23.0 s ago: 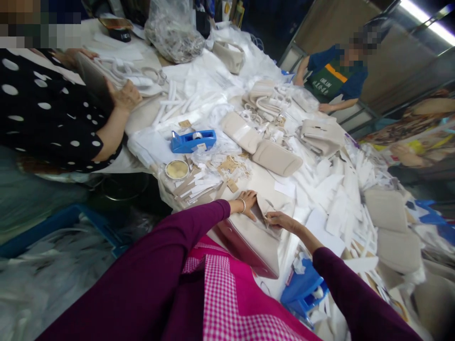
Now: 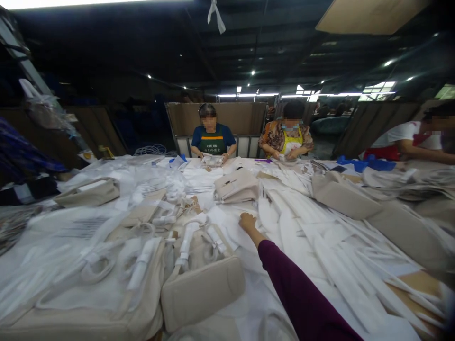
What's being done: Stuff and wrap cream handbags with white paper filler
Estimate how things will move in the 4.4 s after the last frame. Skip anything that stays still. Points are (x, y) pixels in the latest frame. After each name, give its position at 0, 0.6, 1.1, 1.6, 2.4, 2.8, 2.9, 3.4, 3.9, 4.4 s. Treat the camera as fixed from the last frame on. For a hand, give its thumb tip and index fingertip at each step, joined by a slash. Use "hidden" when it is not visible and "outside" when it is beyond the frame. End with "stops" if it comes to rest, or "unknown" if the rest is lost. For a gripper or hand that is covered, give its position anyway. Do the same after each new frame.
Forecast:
small white wrapping sheet: (233, 221) outside outside hidden hidden hidden hidden outside outside outside
right hand: (243, 220)/(241, 217) outside unknown

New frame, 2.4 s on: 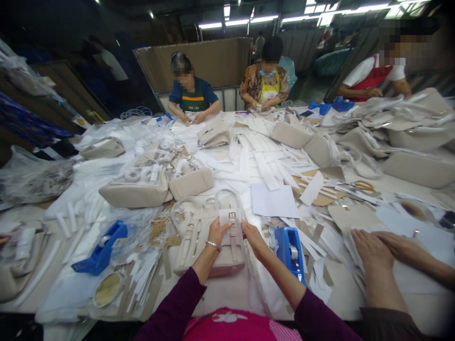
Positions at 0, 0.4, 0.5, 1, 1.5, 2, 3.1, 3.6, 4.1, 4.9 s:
cream handbag with buckled straps: (211, 242) (208, 246) (208, 247) (208, 245) (209, 244) (209, 246) (208, 244) (207, 248) stops
left hand: (232, 223)/(229, 217) (232, 224)/(229, 217) (231, 224)/(229, 216) (230, 226)/(229, 220) (230, 224)/(228, 218) (230, 224)/(228, 218) (229, 225)/(228, 220) (235, 236)/(230, 226) (231, 241)/(223, 231) (231, 239)/(226, 229)
right hand: (240, 225)/(234, 226) (236, 222)/(236, 223) (234, 222)/(234, 221) (231, 222)/(231, 219) (233, 225)/(231, 220) (233, 224)/(231, 219) (228, 222)/(231, 220) (234, 222)/(226, 218) (230, 222)/(224, 223) (233, 219)/(228, 218)

